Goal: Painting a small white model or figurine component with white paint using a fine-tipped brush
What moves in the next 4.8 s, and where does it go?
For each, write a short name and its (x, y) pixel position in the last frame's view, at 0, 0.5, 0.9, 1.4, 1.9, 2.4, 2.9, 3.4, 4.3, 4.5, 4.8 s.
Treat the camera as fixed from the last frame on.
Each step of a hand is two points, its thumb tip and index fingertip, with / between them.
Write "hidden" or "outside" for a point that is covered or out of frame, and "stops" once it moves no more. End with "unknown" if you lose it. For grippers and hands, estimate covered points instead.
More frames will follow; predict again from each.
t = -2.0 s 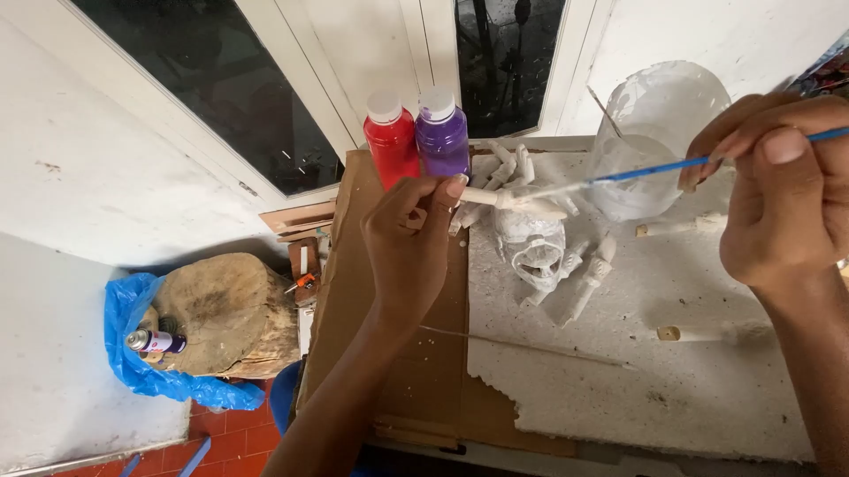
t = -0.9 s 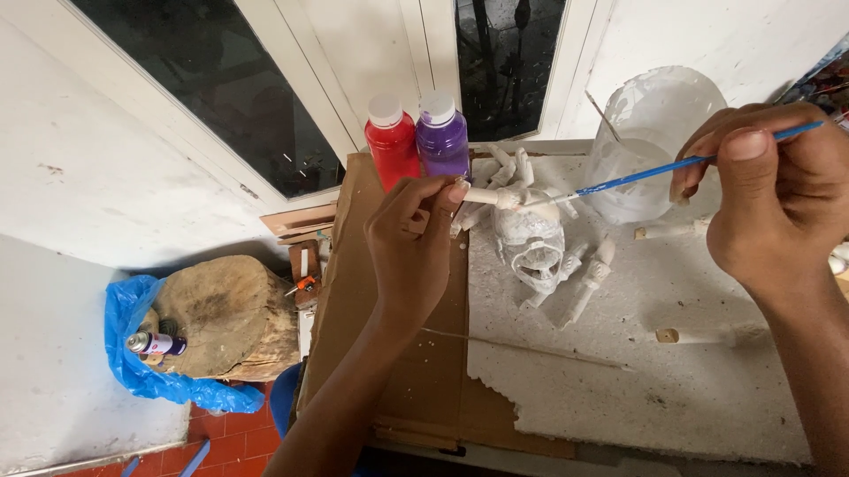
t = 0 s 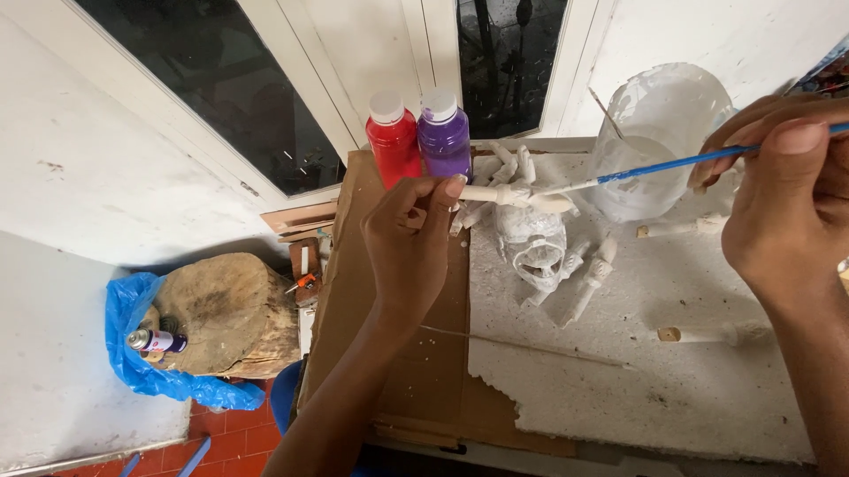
thin blue paintbrush: (692, 160) (678, 168) (681, 163) (682, 172) (700, 157) (746, 118) (680, 128) (725, 111) (771, 117) (758, 113) (768, 99)
left hand: (459, 181)/(454, 201) (458, 183)/(454, 212) (458, 183)/(449, 218) (457, 181)/(452, 216) (455, 182)/(452, 212) (465, 183)/(464, 194) (471, 189)/(469, 185) stops
right hand: (796, 117)/(752, 140) (756, 129)/(734, 145) (764, 126)/(738, 143) (757, 132)/(732, 151) (825, 112)/(767, 135) outside/(805, 134) (705, 101)/(711, 126) (773, 81)/(755, 95) outside/(832, 129) outside/(813, 113) outside/(820, 104)

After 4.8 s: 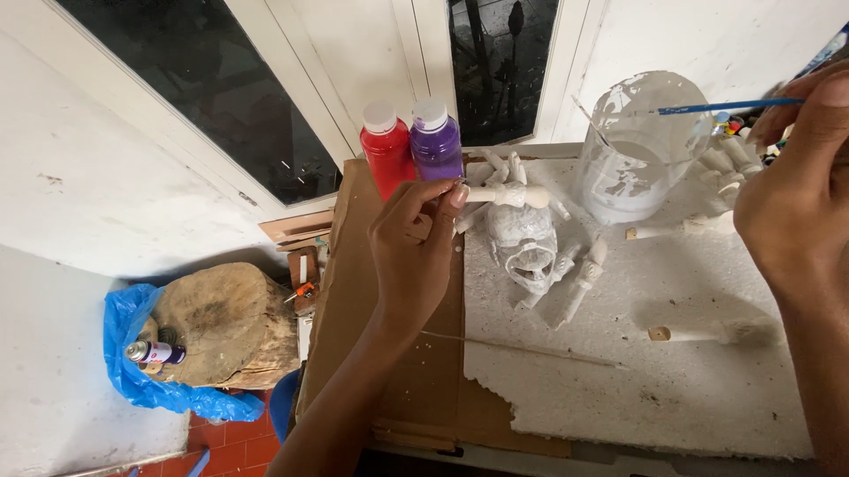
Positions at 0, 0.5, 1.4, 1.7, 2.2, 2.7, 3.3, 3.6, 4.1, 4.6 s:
thin blue paintbrush: (740, 105) (753, 107) (667, 171) (668, 174) (677, 175) (675, 168) (677, 167) (677, 166) (668, 180) (674, 183)
left hand: (460, 194)/(460, 187) (458, 194)/(458, 187) (450, 190)/(443, 217) (448, 188)/(441, 223) (444, 187)/(440, 222) (441, 184)/(434, 223) stops
right hand: (847, 78)/(789, 108) (837, 94)/(827, 118) (764, 126)/(723, 154) (752, 129)/(718, 158) (767, 107)/(728, 156) (779, 111)/(731, 154) (771, 117)/(727, 151) (765, 116)/(720, 153) (738, 137)/(708, 160) (755, 129)/(716, 171)

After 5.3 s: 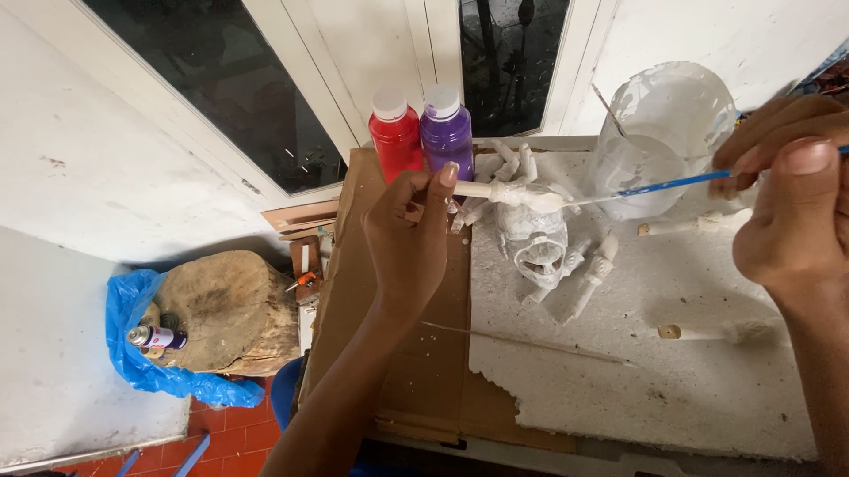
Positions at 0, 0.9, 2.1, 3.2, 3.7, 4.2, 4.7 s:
small white figurine limb: (503, 193) (503, 194) (505, 193) (504, 194) (507, 194) (510, 185) (512, 166)
thin blue paintbrush: (714, 176) (715, 174) (686, 182) (677, 190) (686, 178) (690, 168) (694, 161)
left hand: (450, 174)/(446, 208) (450, 174)/(441, 210) (452, 174)/(447, 209) (449, 173)/(440, 213) (450, 174)/(451, 203) (456, 179)/(459, 178) (455, 178)/(455, 167)
right hand: (813, 122)/(759, 167) (822, 127)/(772, 168) (773, 146)/(735, 171) (752, 158)/(727, 178) (784, 143)/(735, 168) (809, 134)/(748, 158) (823, 139)/(758, 153)

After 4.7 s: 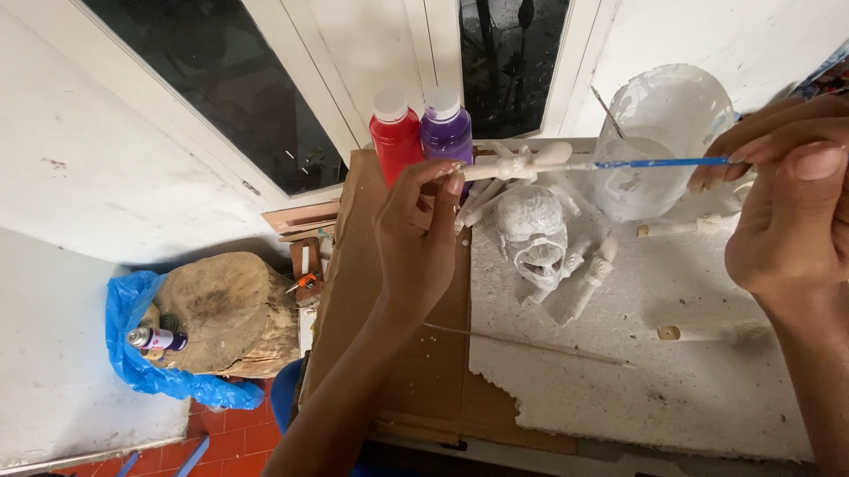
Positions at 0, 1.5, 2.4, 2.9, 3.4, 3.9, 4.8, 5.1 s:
small white figurine limb: (512, 167) (518, 176) (514, 182) (509, 178) (503, 190) stops
thin blue paintbrush: (692, 162) (713, 158) (691, 188) (677, 181) (670, 190) (663, 181) (642, 196) (645, 178)
right hand: (819, 140)/(756, 154) (821, 133)/(780, 146) (773, 166)/(750, 181) (763, 162)/(731, 171) (732, 157)/(707, 178) (741, 144)/(699, 182) (691, 177)/(682, 184) (705, 158)/(682, 167)

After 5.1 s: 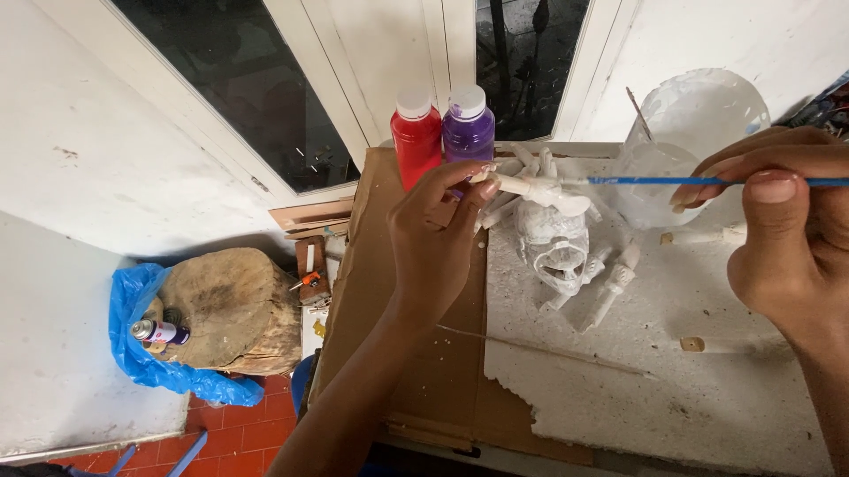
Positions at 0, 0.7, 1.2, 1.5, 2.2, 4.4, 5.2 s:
thin blue paintbrush: (690, 182) (711, 185) (706, 187) (711, 177) (721, 169) hidden (805, 124)
right hand: (760, 161)/(730, 171) (804, 148)/(766, 173) (780, 154)/(748, 175) (802, 140)/(764, 163) (835, 129)/(766, 169) unknown

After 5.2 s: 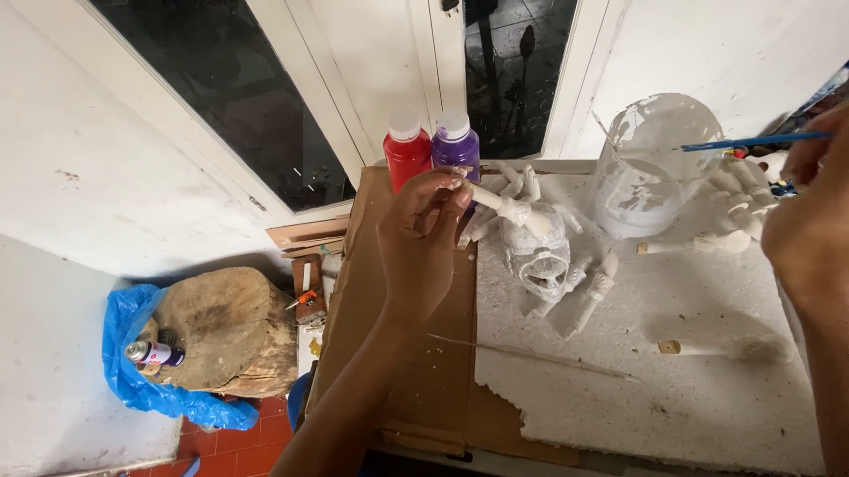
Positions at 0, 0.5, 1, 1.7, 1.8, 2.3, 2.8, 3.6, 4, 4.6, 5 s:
small white figurine limb: (507, 207) (507, 206) (499, 205) (492, 197) (492, 197) (492, 194) (487, 191) (488, 192) (490, 195) stops
thin blue paintbrush: (753, 142) (749, 149) (687, 187) (677, 196) (680, 196) (682, 193) (673, 192) (681, 195) (666, 201) (683, 209) (666, 209)
left hand: (465, 194)/(460, 182) (464, 194)/(460, 182) (455, 190)/(450, 176) (446, 187)/(440, 178) (447, 187)/(440, 178) (442, 187)/(434, 177) (435, 183)/(427, 175) (435, 182)/(424, 173) (438, 184)/(429, 173) stops
right hand: (834, 182)/(802, 161) (816, 198)/(795, 157) (784, 137)/(758, 176) (744, 161)/(715, 186) (752, 154)/(722, 189) (749, 147)/(718, 194) (733, 164)/(708, 183) (755, 154)/(724, 189) (735, 173)/(706, 192) (756, 176)/(721, 199) (755, 194)/(718, 198)

